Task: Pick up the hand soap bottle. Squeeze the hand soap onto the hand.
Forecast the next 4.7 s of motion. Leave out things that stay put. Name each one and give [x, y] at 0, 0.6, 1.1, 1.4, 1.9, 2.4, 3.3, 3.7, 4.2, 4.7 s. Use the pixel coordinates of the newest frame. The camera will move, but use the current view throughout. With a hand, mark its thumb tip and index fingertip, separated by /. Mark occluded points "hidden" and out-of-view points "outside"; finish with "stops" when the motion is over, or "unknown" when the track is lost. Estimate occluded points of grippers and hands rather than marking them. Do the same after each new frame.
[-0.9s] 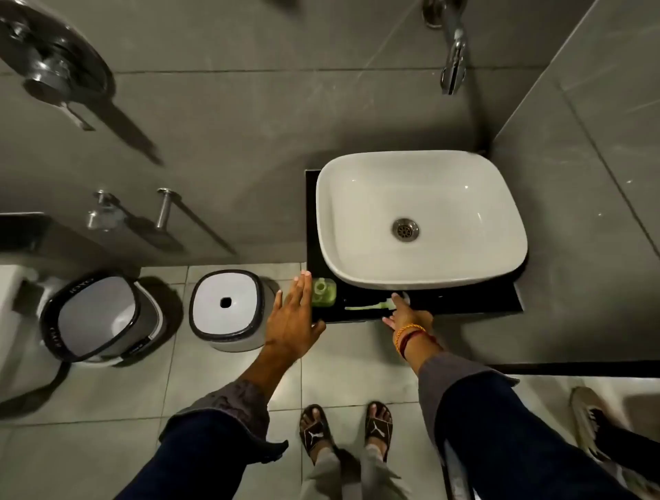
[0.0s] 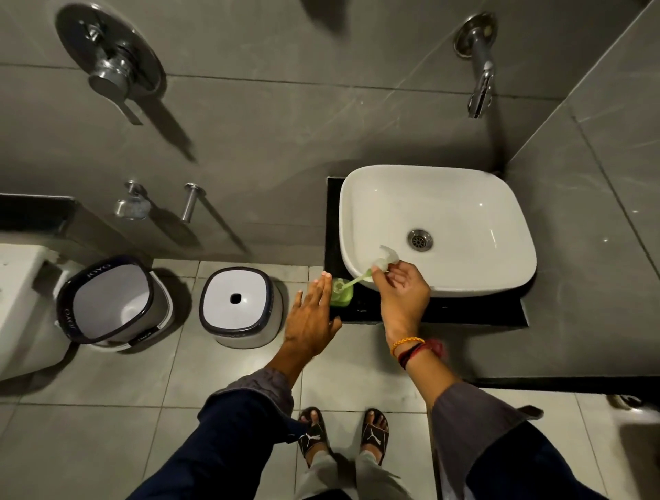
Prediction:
white soap pump with dip tube: [381, 265] [340, 278] [342, 280] [341, 281] [340, 285] [338, 282] [339, 281] [341, 280] [340, 280] [349, 277]
right hand: [374, 269]/[387, 264] [335, 283]/[344, 278] [331, 282]/[346, 282] [327, 279]/[344, 283] [330, 284]/[347, 283] [327, 275]/[344, 273] [331, 280]/[349, 281] [331, 280]/[348, 277] [332, 282]/[338, 272] [341, 287]/[336, 288]

